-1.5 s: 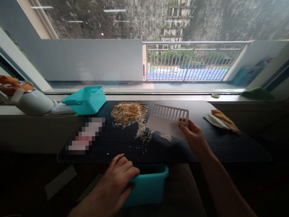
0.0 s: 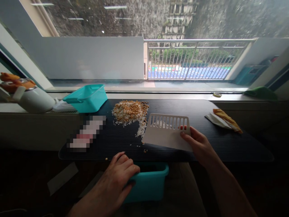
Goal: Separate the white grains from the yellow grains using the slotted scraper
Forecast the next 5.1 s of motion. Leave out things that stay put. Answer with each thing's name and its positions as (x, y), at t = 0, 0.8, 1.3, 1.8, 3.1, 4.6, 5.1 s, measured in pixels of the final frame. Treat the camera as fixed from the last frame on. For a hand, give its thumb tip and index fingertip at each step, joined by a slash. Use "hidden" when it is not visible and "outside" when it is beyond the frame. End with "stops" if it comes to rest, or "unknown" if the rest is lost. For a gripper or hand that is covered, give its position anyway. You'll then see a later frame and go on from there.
white slotted scraper: (168, 131) (159, 144) (143, 144) (133, 141) (162, 122) (164, 129) (165, 125)
teal plastic bin: (145, 183) (136, 187) (112, 188) (112, 187) (141, 183) (141, 184) (139, 184)
left hand: (126, 180)/(139, 177) (115, 190)/(129, 186) (90, 194)/(105, 185) (90, 190)/(106, 183) (123, 180)/(137, 177) (124, 180)/(136, 177) (121, 180)/(134, 176)
right hand: (180, 131)/(178, 128) (173, 144)/(171, 140) (157, 148)/(155, 143) (145, 146)/(143, 143) (172, 126)/(170, 124) (175, 132)/(173, 128) (176, 129)/(175, 126)

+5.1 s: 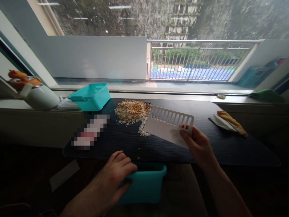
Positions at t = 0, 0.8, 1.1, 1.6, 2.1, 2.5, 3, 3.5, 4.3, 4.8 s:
white slotted scraper: (169, 126) (137, 134) (146, 134) (173, 122) (165, 117) (165, 123) (178, 134) (168, 127) (151, 126) (118, 141)
teal plastic bin: (142, 184) (120, 185) (123, 186) (144, 186) (143, 185) (143, 185) (144, 185) (143, 185) (120, 185) (98, 184)
left hand: (124, 179)/(137, 176) (98, 184)/(113, 179) (102, 185)/(117, 180) (123, 181)/(138, 177) (124, 180)/(139, 175) (125, 180)/(139, 175) (127, 180)/(139, 177) (126, 179)/(138, 176) (99, 182)/(113, 176) (82, 180)/(93, 172)
right hand: (180, 131)/(179, 127) (151, 137)/(149, 135) (159, 138)/(157, 136) (181, 126)/(180, 125) (174, 119)/(172, 118) (174, 126)/(173, 124) (191, 137)/(190, 133) (179, 130)/(178, 127) (163, 129)/(161, 125) (133, 140)/(131, 140)

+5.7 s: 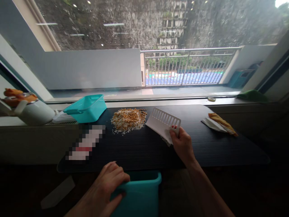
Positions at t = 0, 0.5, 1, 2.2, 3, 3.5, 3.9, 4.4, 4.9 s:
white slotted scraper: (163, 124) (155, 118) (150, 122) (146, 132) (170, 140) (165, 146) (162, 127) (157, 128) (157, 132)
teal plastic bin: (136, 194) (139, 192) (139, 193) (123, 198) (134, 201) (138, 200) stops
left hand: (116, 190)/(129, 185) (117, 191)/(131, 185) (118, 191)/(131, 185) (104, 194)/(114, 187) (115, 193)/(126, 186) (117, 192)/(130, 185) (119, 191)/(131, 187) stops
right hand: (170, 129)/(169, 128) (162, 123)/(160, 121) (158, 128)/(155, 125) (157, 137)/(156, 134) (180, 142)/(179, 135) (179, 144)/(178, 138) (171, 128)/(172, 124) (167, 128)/(168, 124) (169, 132)/(169, 128)

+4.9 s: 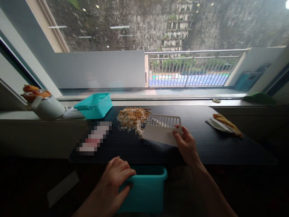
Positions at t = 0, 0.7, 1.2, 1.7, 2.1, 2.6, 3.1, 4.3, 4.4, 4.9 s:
white slotted scraper: (162, 129) (158, 134) (168, 126) (166, 125) (164, 127) (163, 128) (162, 128) (155, 136) (147, 135) (118, 141)
teal plastic bin: (142, 190) (138, 191) (137, 190) (138, 190) (138, 189) (138, 189) (139, 190) (125, 189) (123, 188) (102, 187)
left hand: (125, 181)/(136, 179) (120, 182)/(131, 179) (121, 182)/(131, 179) (123, 182)/(133, 178) (122, 182)/(132, 179) (123, 181)/(133, 178) (124, 181)/(132, 178) (112, 182)/(119, 179) (110, 183)/(117, 180) (91, 181)/(95, 176)
right hand: (174, 130)/(174, 126) (170, 135)/(170, 131) (177, 129)/(178, 127) (175, 128)/(175, 126) (174, 128)/(174, 127) (174, 129)/(173, 127) (173, 130)/(172, 128) (166, 138)/(165, 134) (158, 139)/(159, 136) (131, 142)/(130, 141)

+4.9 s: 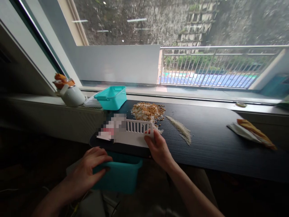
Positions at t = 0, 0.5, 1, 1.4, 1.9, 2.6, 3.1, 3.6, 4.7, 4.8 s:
white slotted scraper: (134, 133) (157, 129) (138, 142) (92, 136) (156, 129) (178, 120) (177, 123) (161, 131) (175, 121) (175, 121)
teal plastic bin: (117, 172) (108, 175) (114, 174) (83, 160) (119, 180) (164, 185) (161, 186) (141, 180) (152, 182) (152, 183)
left hand: (108, 166)/(111, 162) (99, 168)/(103, 163) (103, 171)/(106, 170) (67, 163)/(76, 159) (108, 175)/(113, 171) (145, 176)/(155, 176) (144, 175)/(154, 176) (126, 171)/(134, 169) (137, 172)/(147, 171) (137, 171)/(147, 171)
right hand: (146, 136)/(146, 135) (169, 135)/(169, 132) (151, 151)/(148, 147) (109, 141)/(102, 135) (170, 138)/(167, 133) (189, 123)/(187, 119) (189, 125)/(187, 121) (175, 133)/(173, 130) (187, 124)/(185, 122) (187, 123)/(185, 121)

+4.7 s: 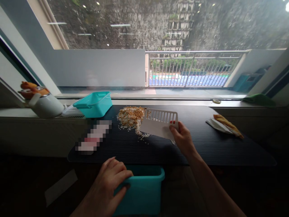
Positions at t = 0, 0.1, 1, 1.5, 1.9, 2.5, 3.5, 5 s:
white slotted scraper: (159, 124) (159, 123) (160, 126) (159, 126) (159, 129) (161, 140) (160, 119) (158, 126)
right hand: (169, 125)/(169, 123) (169, 124)/(168, 122) (171, 127)/(170, 125) (170, 127)/(170, 125) (171, 130)/(170, 128) (176, 143)/(174, 140) (168, 121)/(168, 119) (169, 127)/(168, 124)

